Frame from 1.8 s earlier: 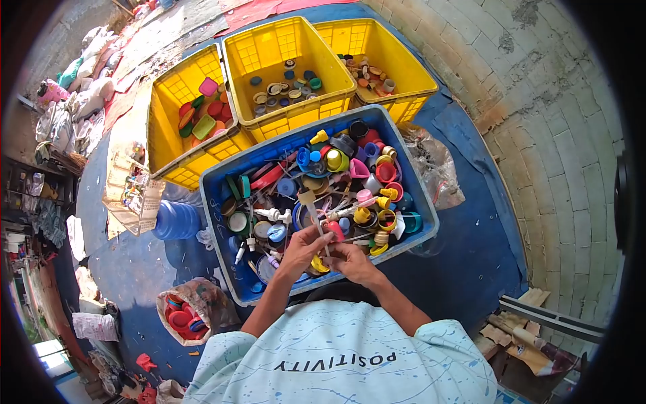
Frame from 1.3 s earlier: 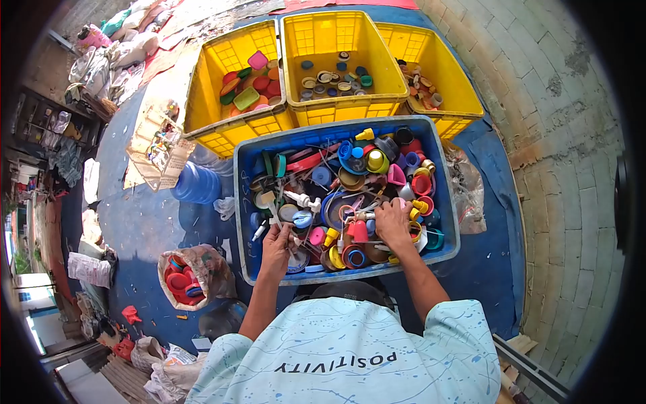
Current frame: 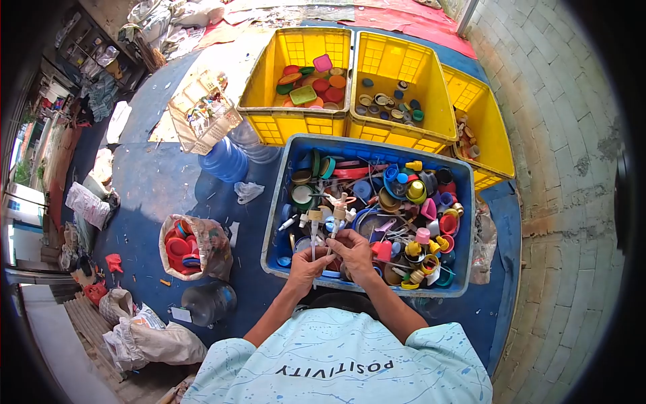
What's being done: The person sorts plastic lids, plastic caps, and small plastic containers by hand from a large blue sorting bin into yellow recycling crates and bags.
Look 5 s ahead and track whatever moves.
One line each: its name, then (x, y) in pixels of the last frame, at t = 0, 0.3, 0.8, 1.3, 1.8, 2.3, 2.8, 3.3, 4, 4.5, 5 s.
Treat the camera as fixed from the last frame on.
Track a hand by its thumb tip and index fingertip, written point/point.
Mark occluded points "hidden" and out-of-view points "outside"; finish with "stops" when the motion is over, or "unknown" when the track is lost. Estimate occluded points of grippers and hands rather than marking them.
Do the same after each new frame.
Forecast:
pump dispenser with wide tan collar: (315, 226) (306, 226) (323, 221) (349, 217) (360, 199) (352, 222) (340, 226) (231, 238) (160, 244) (170, 160) (176, 100)
pump dispenser with beige collar: (337, 221) (330, 223) (348, 217) (378, 221) (388, 196) (379, 218) (370, 219) (278, 220) (167, 216) (180, 146) (183, 90)
thin orange plastic ring: hidden hidden (356, 194) (401, 199) (508, 130) hidden hidden hidden hidden hidden hidden
left hand: (331, 257)/(330, 252) (323, 256)/(324, 254) (333, 251)/(338, 247) (355, 248)/(359, 247) (376, 232)/(377, 227) (371, 249)/(371, 246) (359, 256)/(360, 250) (233, 263)/(244, 261) (160, 257)/(165, 255) (170, 168)/(174, 166) (177, 102)/(179, 105)
right hand: (332, 240)/(334, 236) (350, 225)/(357, 204) (367, 207)/(368, 200) (415, 204)/(411, 202) (489, 163)/(486, 161) (384, 244)/(375, 240) (361, 243)/(357, 242) (271, 246)/(269, 245) (163, 241)/(167, 237) (175, 161)/(178, 160) (177, 97)/(182, 98)

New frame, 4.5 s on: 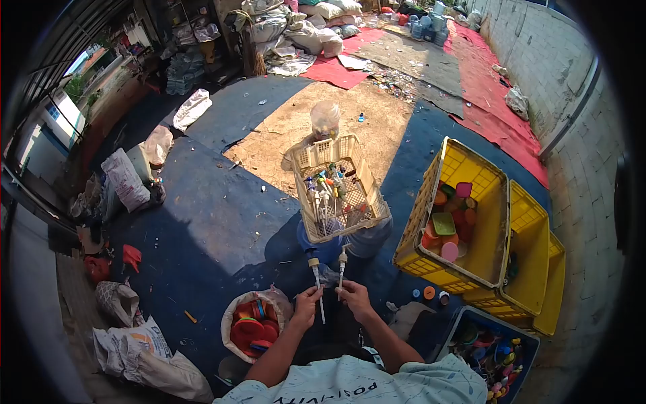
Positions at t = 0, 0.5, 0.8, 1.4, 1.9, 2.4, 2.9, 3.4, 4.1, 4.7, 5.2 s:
pump dispenser with wide tan collar: (316, 271) (326, 171) (326, 176) hidden hidden hidden hidden hidden hidden hidden hidden
pump dispenser with beige collar: (342, 265) (345, 168) (342, 174) hidden hidden hidden hidden hidden hidden hidden hidden
large round red lid: (481, 341) (481, 341) (481, 341) (481, 341) (481, 341) (481, 341) (483, 340) (485, 350) (446, 374) (451, 385) (433, 387)
translucent blue round lid: hidden hidden hidden hidden (476, 381) (476, 381) (476, 381) (476, 381) (471, 379) (495, 383) (470, 391)
left hand: (321, 289)/(325, 286) (333, 180)/(334, 185) (321, 211)/(324, 217) (309, 350)/(311, 355) (337, 384)/(335, 388) (474, 385)/(469, 384) (486, 350)/(491, 342) (494, 359)/(493, 353) (446, 393)/(445, 388) outside/(452, 403) outside
right hand: (337, 289)/(336, 284) (342, 180)/(344, 181) (350, 219)/(355, 217) (345, 345)/(351, 338) outside outside outside/(499, 399) (493, 397)/(495, 391) (482, 381)/(487, 372) (505, 395)/(507, 391) outside

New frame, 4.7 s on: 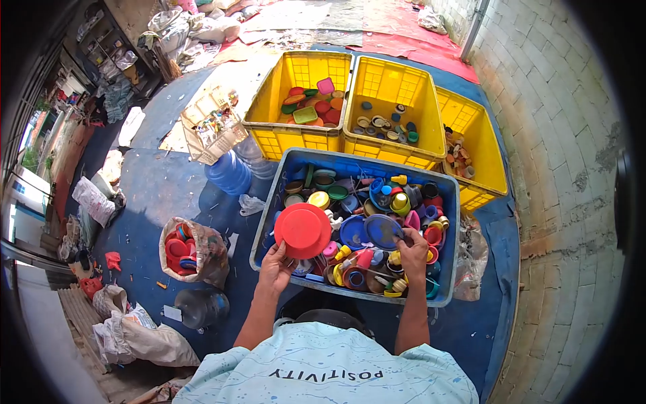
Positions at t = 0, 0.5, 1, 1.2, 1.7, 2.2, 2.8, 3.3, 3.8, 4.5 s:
large round red lid: (302, 230) (271, 227) (192, 229) (193, 221) (239, 167) (274, 125) (295, 112) stops
translucent blue round lid: (384, 231) (339, 240) (227, 229) (225, 228) (270, 168) (303, 135) (316, 119) (321, 122) stops
left hand: (281, 243)/(283, 239) (240, 247)/(243, 243) (164, 245)/(168, 238) (165, 233)/(169, 226) (209, 165)/(216, 164) (244, 115)/(250, 115) (276, 103)/(276, 107) (271, 106)/(275, 111) (273, 187)/(278, 189) (301, 221)/(305, 215)
right hand: (394, 239)/(398, 234) (342, 255)/(343, 252) (208, 240)/(214, 239) (207, 234)/(212, 233) (248, 168)/(254, 169) (278, 122)/(285, 124) (302, 110)/(301, 113) (272, 123)/(278, 126) (275, 234)/(281, 233) (316, 280)/(322, 279)

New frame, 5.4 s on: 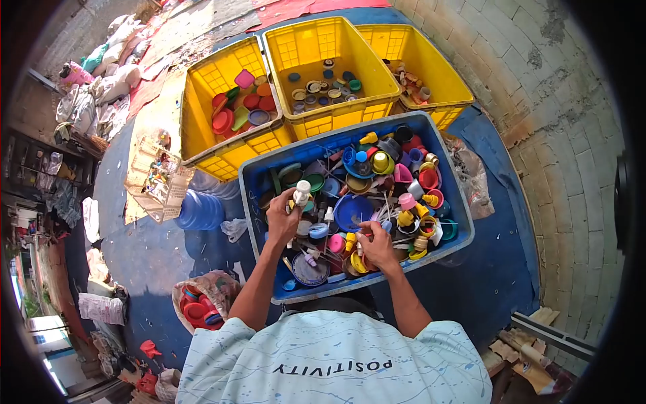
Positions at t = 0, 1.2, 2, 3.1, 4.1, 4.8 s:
white pump dispenser: (301, 196) (275, 248) (221, 272) (142, 223) hidden hidden
black pump dispenser: hidden (326, 194) (232, 259) (139, 208) hidden hidden
left hand: (302, 207)/(296, 189) (284, 256)/(280, 248) (221, 282)/(221, 274) (139, 222)/(140, 222) (149, 207)/(151, 207) (173, 290)/(176, 295)
right hand: (360, 234)/(362, 226) (321, 205)/(331, 199) (232, 266)/(233, 260) (139, 210)/(142, 207) (158, 191)/(163, 182) (172, 272)/(177, 262)

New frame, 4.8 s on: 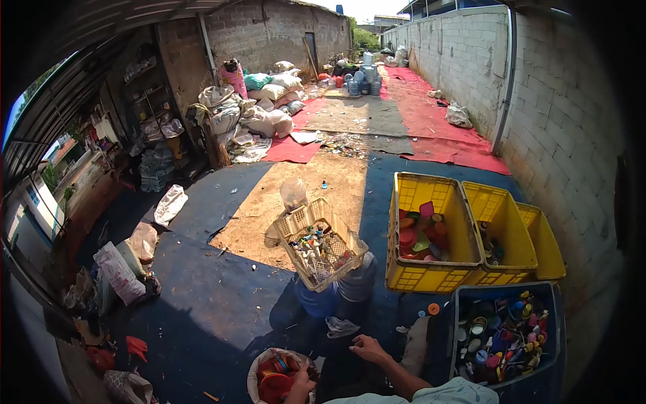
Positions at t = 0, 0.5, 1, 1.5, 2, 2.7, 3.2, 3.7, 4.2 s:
olive gold round lid: hidden hidden hidden hidden (526, 324) (533, 335) (557, 339) (555, 333) (544, 322)
tan round lid: hidden hidden hidden hidden hidden (527, 323) (520, 324) (528, 326) (521, 350)
left hand: (306, 360)/(310, 367) (365, 368)/(364, 376) (493, 382)/(491, 389) (520, 368)/(518, 372) (511, 354)/(511, 357) (511, 346)/(509, 348) (514, 327)/(503, 329) (520, 333)/(516, 333) (509, 360)/(503, 359)
right hand: (350, 348)/(355, 341) (417, 388)/(423, 378) outside/(507, 403) (538, 366)/(538, 364) (522, 332)/(525, 323) (537, 333)/(533, 332) (560, 338)/(557, 336) (557, 333)/(553, 330) (548, 319)/(544, 318)

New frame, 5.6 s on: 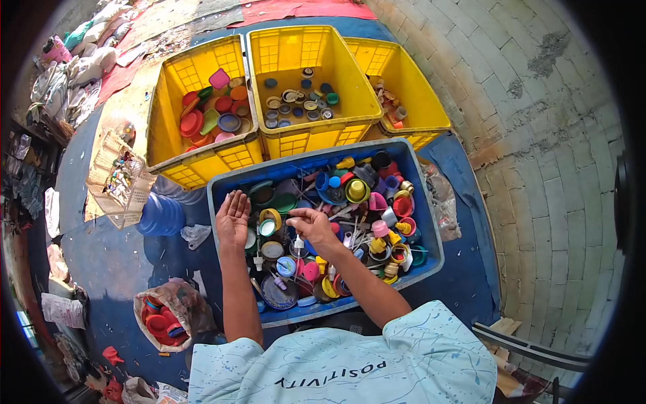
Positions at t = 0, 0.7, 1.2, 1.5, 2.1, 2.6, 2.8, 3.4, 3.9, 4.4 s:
coral red cap: (331, 232) (331, 232) (331, 232) (330, 228) (311, 272) (311, 277) (312, 275) (384, 222) (434, 160) (430, 100)
light pink cap: (380, 228) (380, 228) (380, 228) (380, 228) (380, 228) (378, 229) (384, 223) (438, 215) (445, 168) (441, 105)
left hand: (226, 198)/(233, 193) (339, 252)/(331, 247) (336, 232)/(340, 212) (331, 236)/(333, 221) (318, 273)/(307, 265) (309, 276)/(302, 269) (308, 274)/(304, 266) (387, 220)/(386, 215) (439, 154)/(434, 155) (436, 101)/(426, 105)
right hand: (292, 221)/(290, 214) (430, 221)/(426, 216) (420, 244)/(417, 237) (412, 249)/(411, 241) (392, 232)/(393, 224) (374, 233)/(388, 217) (388, 224)/(389, 215) (455, 215)/(444, 213) (460, 163)/(452, 163) (453, 113)/(447, 113)

